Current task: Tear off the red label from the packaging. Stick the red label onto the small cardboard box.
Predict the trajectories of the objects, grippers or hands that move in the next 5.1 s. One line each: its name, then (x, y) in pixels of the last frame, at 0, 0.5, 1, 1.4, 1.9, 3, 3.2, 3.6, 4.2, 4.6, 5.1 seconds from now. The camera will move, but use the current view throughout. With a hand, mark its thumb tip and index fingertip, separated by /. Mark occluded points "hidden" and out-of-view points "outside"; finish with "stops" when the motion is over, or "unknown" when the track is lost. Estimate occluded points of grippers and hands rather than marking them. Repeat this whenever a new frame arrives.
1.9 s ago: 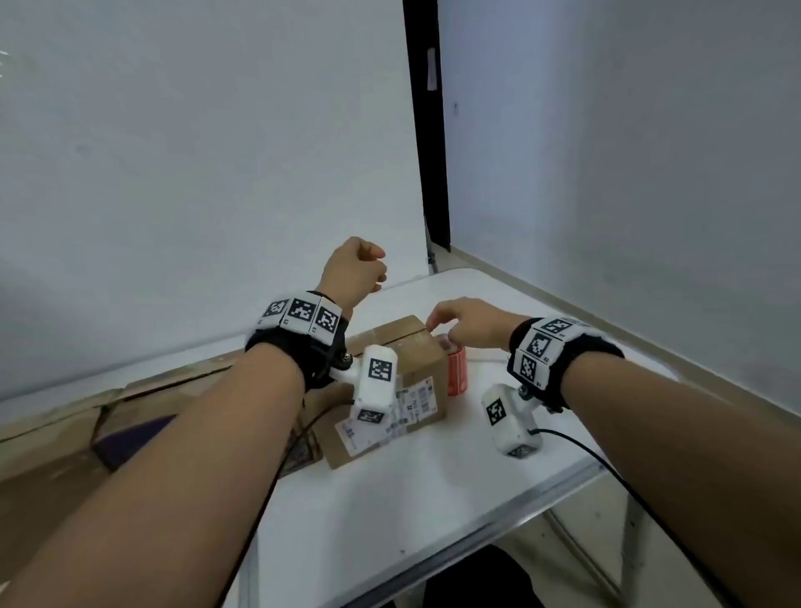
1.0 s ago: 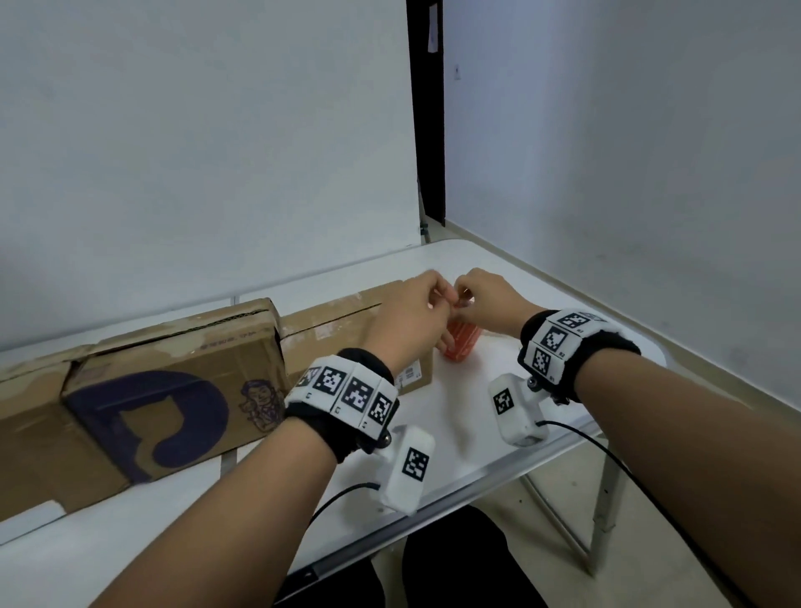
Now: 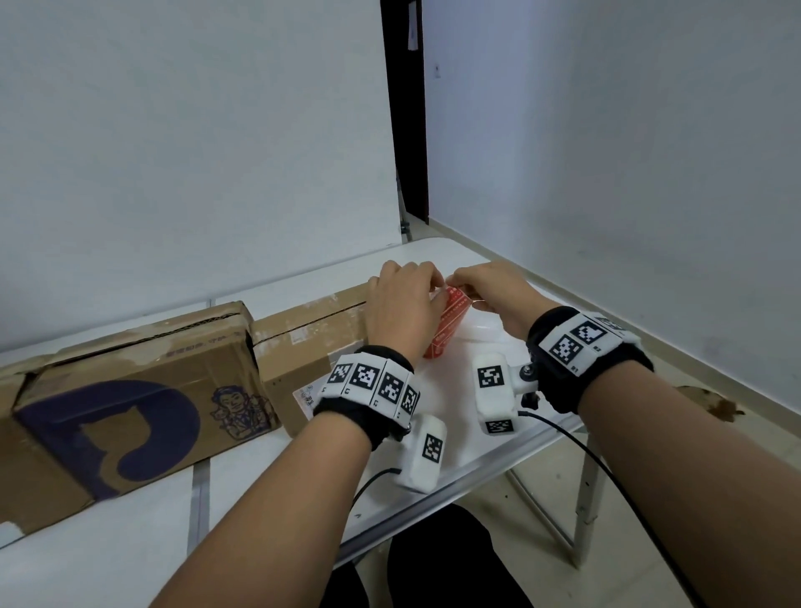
roll of red labels: (447, 325) (449, 324) (436, 333) (429, 337) (420, 348) stops
red label: hidden hidden hidden (417, 325) (352, 274) (345, 265) (339, 271) (316, 279) (312, 290) (308, 299) (311, 303)
left hand: (448, 283)/(440, 278) (446, 284)/(449, 280) (440, 315)/(442, 315) (423, 311)/(421, 307) (346, 259)/(345, 255) (310, 319)/(330, 309) (309, 323)/(327, 310) (305, 329)/(328, 316) (316, 320)/(315, 309) (315, 321)/(314, 313) (315, 326)/(321, 316)
right hand: (449, 283)/(452, 286) (455, 283)/(460, 285) (457, 267)/(451, 279) (460, 257)/(464, 275) (367, 251)/(364, 258) (358, 264)/(353, 269) (351, 268)/(349, 274) (326, 273)/(325, 283) (325, 284)/(326, 291) (322, 291)/(324, 298) (326, 298)/(328, 300)

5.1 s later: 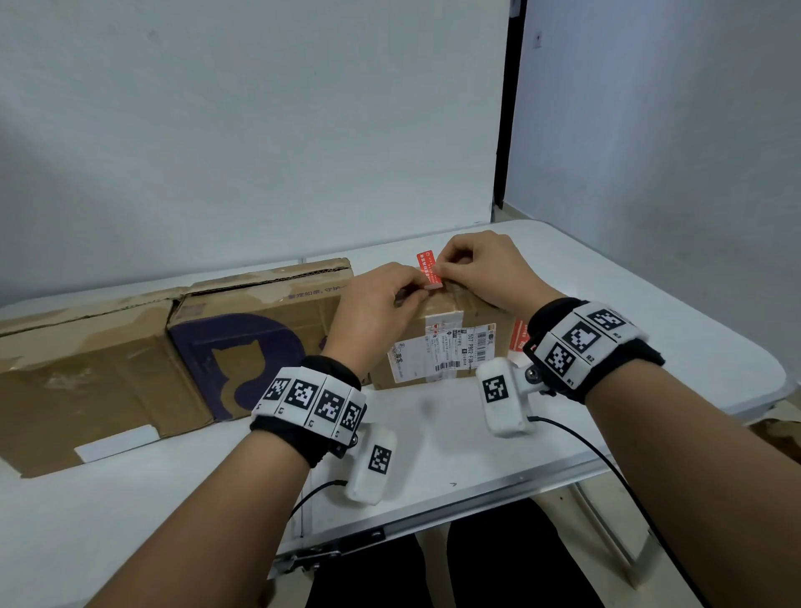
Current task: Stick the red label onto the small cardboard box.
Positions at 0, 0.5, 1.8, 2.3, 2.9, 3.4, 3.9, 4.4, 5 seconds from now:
red label: (428, 267) (428, 271) (431, 283) (431, 287) (430, 274) stops
left hand: (426, 291)/(432, 282) (429, 291)/(431, 282) (403, 298)/(426, 293) (400, 292)/(409, 284) (403, 292)/(409, 282) (435, 319)/(418, 270) (439, 305)/(425, 288) (436, 305)/(420, 281) (462, 289)/(461, 226)
right hand: (436, 265)/(436, 268) (432, 276)/(438, 275) (439, 260)/(442, 255) (448, 268)/(419, 272) (447, 263)/(427, 258) (452, 288)/(430, 283) (457, 285)/(432, 280) (445, 296)/(428, 295) (566, 249)/(528, 249)

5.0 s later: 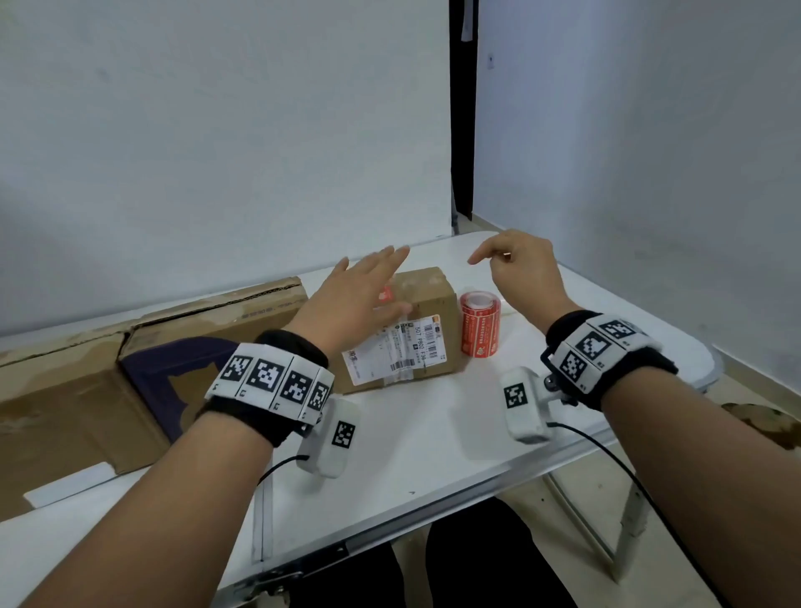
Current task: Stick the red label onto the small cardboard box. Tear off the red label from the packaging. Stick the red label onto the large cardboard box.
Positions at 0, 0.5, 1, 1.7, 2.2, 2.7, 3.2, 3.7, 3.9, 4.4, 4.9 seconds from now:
roll of red labels: (479, 323) (489, 329) (494, 317) (511, 314) (507, 318) (480, 326) (475, 331) (448, 319) stops
red label: hidden hidden hidden hidden hidden (476, 305) (439, 284) (345, 248) (318, 249) (272, 231) (224, 269)
left hand: (411, 303)/(407, 244) (454, 263)/(465, 229) (474, 255)/(484, 250) (521, 275)/(514, 267) (519, 283)/(520, 283) (484, 309)/(482, 308) (435, 271)/(434, 268) (336, 234)/(339, 235) (303, 233)/(309, 233) (217, 304)/(233, 298) (216, 310)/(232, 311)
right hand: (506, 259)/(472, 261) (462, 314)/(464, 311) (504, 269)/(501, 276) (522, 272)/(519, 273) (524, 277)/(518, 277) (512, 254)/(510, 274) (474, 253)/(478, 264) (349, 239)/(351, 242) (321, 239)/(325, 246) (282, 231)/(277, 239) (233, 265)/(232, 277)

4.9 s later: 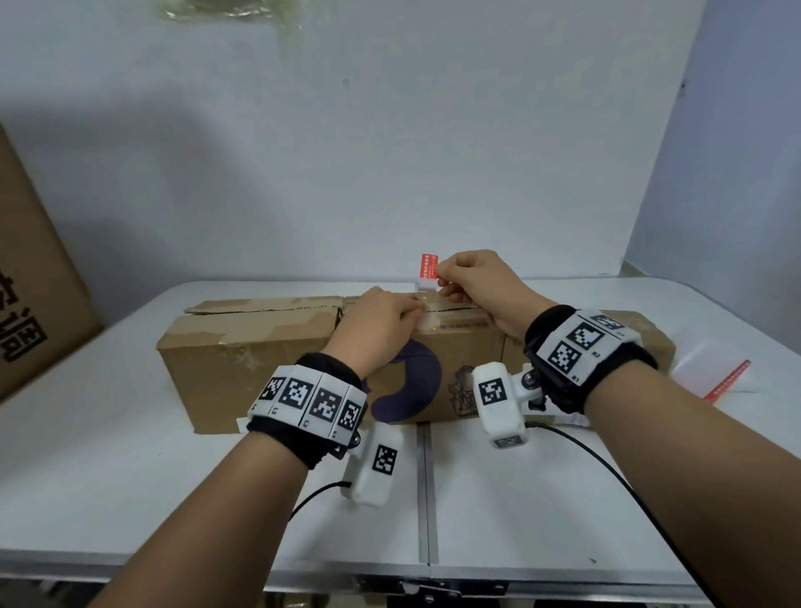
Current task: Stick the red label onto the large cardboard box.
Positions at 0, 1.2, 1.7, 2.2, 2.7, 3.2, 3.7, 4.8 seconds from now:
red label: (428, 270) (422, 300) (420, 305) (423, 313) stops
left hand: (416, 307)/(425, 310) (420, 319)/(424, 315) (422, 322)/(424, 321) (422, 324)/(427, 323) (397, 301)/(416, 303) (393, 308)/(424, 295) (396, 307)/(403, 303) (409, 317)/(420, 310)
right hand: (439, 268)/(434, 278) (432, 297)/(429, 298) (426, 308)/(427, 306) (422, 308)/(429, 289) (423, 293)/(433, 293) (431, 292)/(432, 293) (447, 300)/(424, 293) (462, 319)/(439, 328)

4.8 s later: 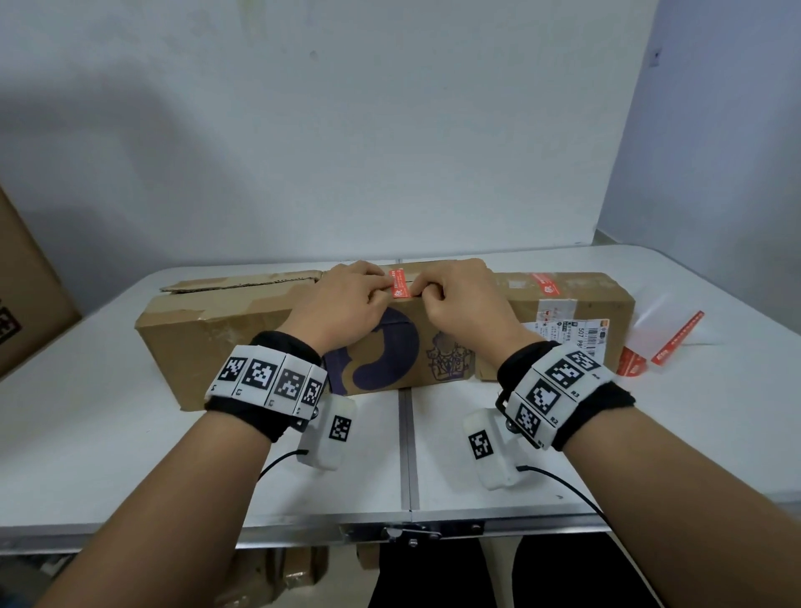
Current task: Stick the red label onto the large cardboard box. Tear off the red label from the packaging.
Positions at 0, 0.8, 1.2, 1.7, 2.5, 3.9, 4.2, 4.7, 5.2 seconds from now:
roll of red labels: (641, 350) (641, 350) (641, 350) (641, 350) (664, 342) (679, 343) (680, 346) (671, 346) (656, 346)
left hand: (384, 285)/(396, 279) (388, 304)/(400, 299) (386, 245)/(402, 241) (547, 212)/(574, 217) (679, 265)/(691, 266) (702, 293)/(688, 287) (700, 297)/(692, 296) (677, 325)/(680, 323) (683, 303)/(671, 298)
right hand: (434, 283)/(413, 294) (433, 287)/(414, 297) (450, 257)/(418, 264) (678, 244)/(632, 244) (704, 287)/(701, 302) (700, 294)/(709, 286) (700, 299)/(708, 288) (684, 296)/(676, 305) (701, 291)/(676, 283)

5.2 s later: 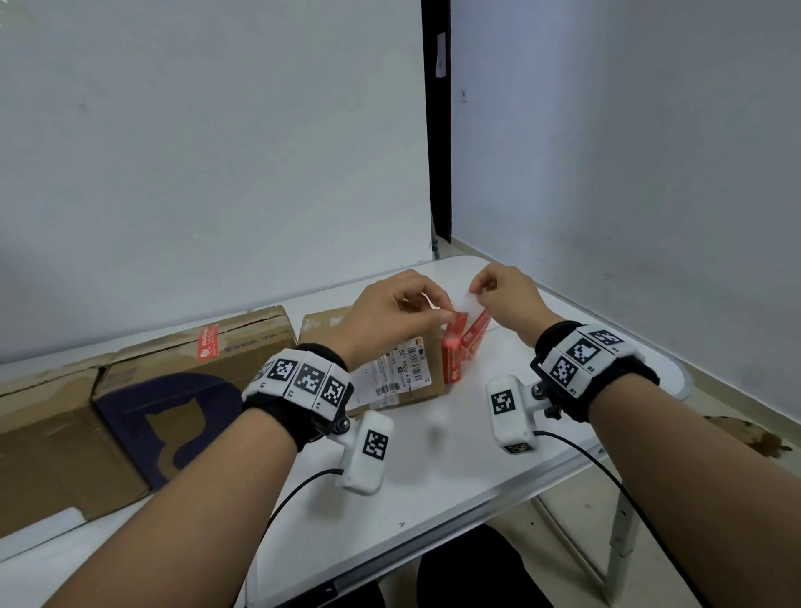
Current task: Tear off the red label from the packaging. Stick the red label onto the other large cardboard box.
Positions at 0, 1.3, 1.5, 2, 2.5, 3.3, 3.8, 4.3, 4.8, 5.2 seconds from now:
roll of red labels: (458, 352) (426, 360) (420, 362) (420, 362) (420, 362) (420, 362) (420, 362) (420, 362) hidden hidden
red label: (454, 330) (224, 281) (158, 279) (83, 306) (85, 308) (88, 336) (95, 348) (89, 351) (92, 360) (95, 363)
left hand: (456, 315)/(449, 312) (134, 275)/(151, 260) (2, 340)/(29, 332) outside (5, 365)/(25, 347) (45, 375)/(86, 367) (84, 380)/(69, 365) (88, 373)/(88, 369) (88, 382)/(94, 372) (91, 387)/(96, 376)
right hand: (488, 294)/(469, 292) (232, 276)/(235, 284) (171, 277)/(172, 282) (101, 313)/(99, 306) (74, 308)/(101, 304) (95, 335)/(100, 337) (108, 344)/(128, 342) (94, 356)/(126, 358) (112, 360)/(111, 361) (120, 362)/(112, 369)

